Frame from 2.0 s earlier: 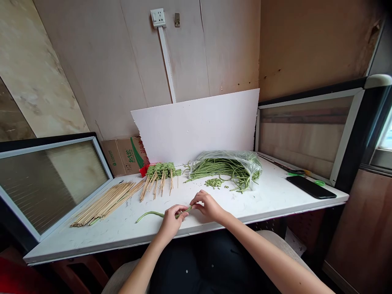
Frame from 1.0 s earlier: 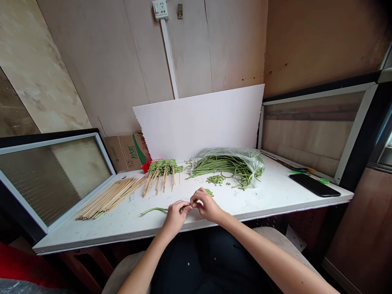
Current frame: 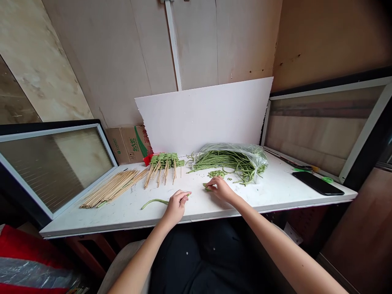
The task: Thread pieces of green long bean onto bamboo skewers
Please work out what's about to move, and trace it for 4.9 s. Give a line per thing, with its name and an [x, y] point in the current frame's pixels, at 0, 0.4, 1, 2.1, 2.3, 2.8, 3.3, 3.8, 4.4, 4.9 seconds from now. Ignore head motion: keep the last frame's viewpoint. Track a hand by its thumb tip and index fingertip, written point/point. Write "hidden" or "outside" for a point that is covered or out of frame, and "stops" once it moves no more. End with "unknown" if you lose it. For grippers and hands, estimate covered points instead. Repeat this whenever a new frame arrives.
green long bean: [163, 202] [164, 202] [168, 202] [170, 206] [171, 206] [167, 204] stops
short green bean piece: hidden hidden hidden [224, 252] [224, 252] [224, 252] [224, 252] [224, 252] [218, 250] [214, 246]
short green bean piece: hidden hidden hidden hidden [198, 200] [213, 182] hidden hidden hidden hidden
left hand: [188, 195]/[193, 193] [189, 197]/[191, 193] [189, 198]/[191, 196] [194, 202]/[194, 210] [194, 203]/[192, 212] [193, 200]/[194, 204] stops
right hand: [206, 185]/[205, 187] [204, 190]/[207, 189] [196, 194]/[196, 195] [195, 204]/[193, 203] [193, 204]/[193, 204] [213, 183]/[210, 183] unknown

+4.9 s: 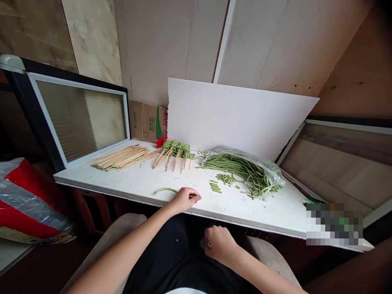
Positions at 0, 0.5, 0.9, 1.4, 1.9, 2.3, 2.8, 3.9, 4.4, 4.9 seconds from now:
green long bean: [171, 189] [171, 190] [171, 189] [174, 191] [188, 190] [191, 194] stops
short green bean piece: [208, 243] [218, 176] hidden hidden hidden hidden hidden hidden hidden hidden
left hand: [201, 197]/[200, 200] [200, 195]/[200, 196] [196, 194]/[199, 189] [197, 192]/[199, 182] [199, 191]/[200, 190] [199, 194]/[202, 200] [203, 193]/[204, 198] [203, 194]/[206, 186] [204, 193]/[206, 193] [202, 193]/[204, 199]
right hand: [210, 246]/[208, 244] [217, 179]/[217, 180] [207, 180]/[207, 182] [200, 192]/[197, 190] [202, 192]/[201, 191] [203, 192]/[203, 194] [205, 190]/[204, 192] [203, 196]/[202, 192] [205, 192]/[204, 192] [207, 192]/[207, 193]

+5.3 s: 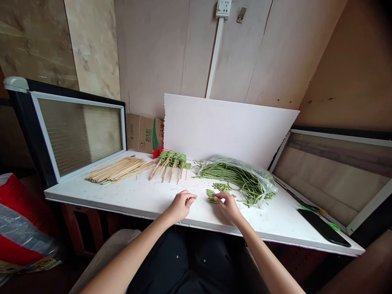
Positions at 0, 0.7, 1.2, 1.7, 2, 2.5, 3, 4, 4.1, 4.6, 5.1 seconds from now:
green long bean: [189, 199] [192, 205] [194, 200] [196, 206] [194, 206] [188, 197] [194, 199] [198, 202] [198, 203] [199, 208] [194, 206]
short green bean piece: hidden hidden hidden hidden [206, 205] [215, 200] hidden hidden hidden hidden hidden
left hand: [194, 199]/[198, 198] [200, 206]/[201, 197] [200, 201]/[200, 204] [204, 204]/[200, 214] [204, 204]/[201, 212] [193, 195]/[195, 199] [196, 201]/[198, 192] [204, 204]/[203, 208] [204, 203]/[202, 210] [205, 208]/[197, 220] [202, 203]/[199, 214]
right hand: [214, 196]/[212, 197] [202, 206]/[200, 201] [203, 202]/[202, 200] [202, 204]/[203, 206] [206, 203]/[205, 205] [215, 197]/[213, 197] [207, 204]/[207, 200] [202, 204]/[202, 202] [202, 205]/[202, 203] [204, 207]/[201, 211] [207, 202]/[205, 204]

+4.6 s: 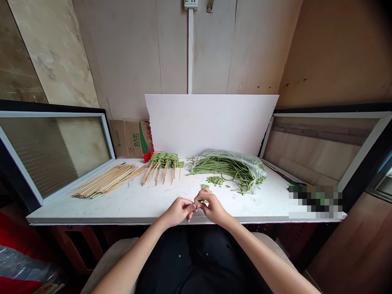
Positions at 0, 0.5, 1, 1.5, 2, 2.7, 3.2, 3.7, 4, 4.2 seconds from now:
green long bean: [193, 205] [188, 204] [187, 200] [190, 199] [192, 200] [193, 204] [191, 205] [185, 199] stops
left hand: [198, 204]/[193, 217] [195, 200]/[194, 210] [189, 192]/[189, 197] [192, 194]/[191, 196] [196, 202]/[196, 203] [196, 201]/[196, 208] [196, 198]/[194, 204] [188, 193]/[188, 196] stops
right hand: [198, 203]/[195, 207] [199, 198]/[199, 199] [207, 193]/[209, 194] [197, 199]/[196, 196] [197, 200]/[195, 202] [195, 200]/[196, 201] [201, 191]/[202, 196] [221, 183]/[223, 184] [228, 181]/[227, 181] [232, 180]/[229, 177]

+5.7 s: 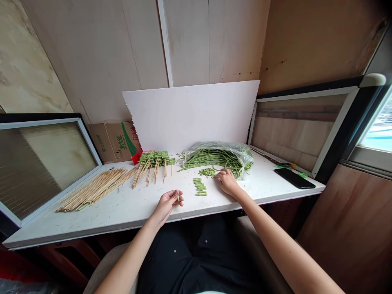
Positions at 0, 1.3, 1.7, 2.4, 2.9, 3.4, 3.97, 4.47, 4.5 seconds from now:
green long bean: [178, 198] [181, 193] [194, 183] [206, 171] stops
left hand: [180, 190]/[182, 194] [186, 192]/[188, 195] [141, 189]/[142, 188] [109, 199]/[107, 199] [99, 203]/[103, 203] [97, 206]/[98, 206] [93, 208]/[99, 204] [114, 185]/[115, 186] [118, 184]/[119, 186]
right hand: [222, 180]/[214, 179] [186, 196]/[183, 193] [192, 186]/[193, 184] [204, 174]/[207, 173] stops

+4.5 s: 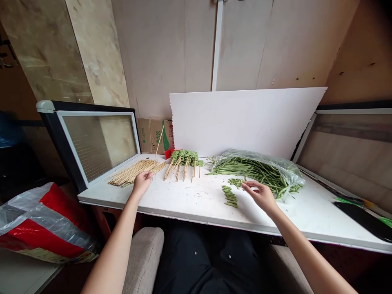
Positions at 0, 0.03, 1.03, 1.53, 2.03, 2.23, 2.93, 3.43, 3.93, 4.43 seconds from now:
bamboo skewer: [158, 145] [160, 145] [204, 171] [212, 188] [212, 191] [212, 191] [213, 191] [216, 192] stops
left hand: [152, 173]/[152, 175] [156, 173]/[155, 175] [201, 193]/[197, 199] [197, 195]/[198, 201] [198, 196]/[196, 203] [198, 196]/[196, 203] [199, 196]/[199, 201] [199, 197]/[201, 198] stops
right hand: [242, 184]/[242, 185] [242, 184]/[242, 185] [248, 181]/[243, 182] [251, 183]/[246, 183] [247, 187]/[243, 188] stops

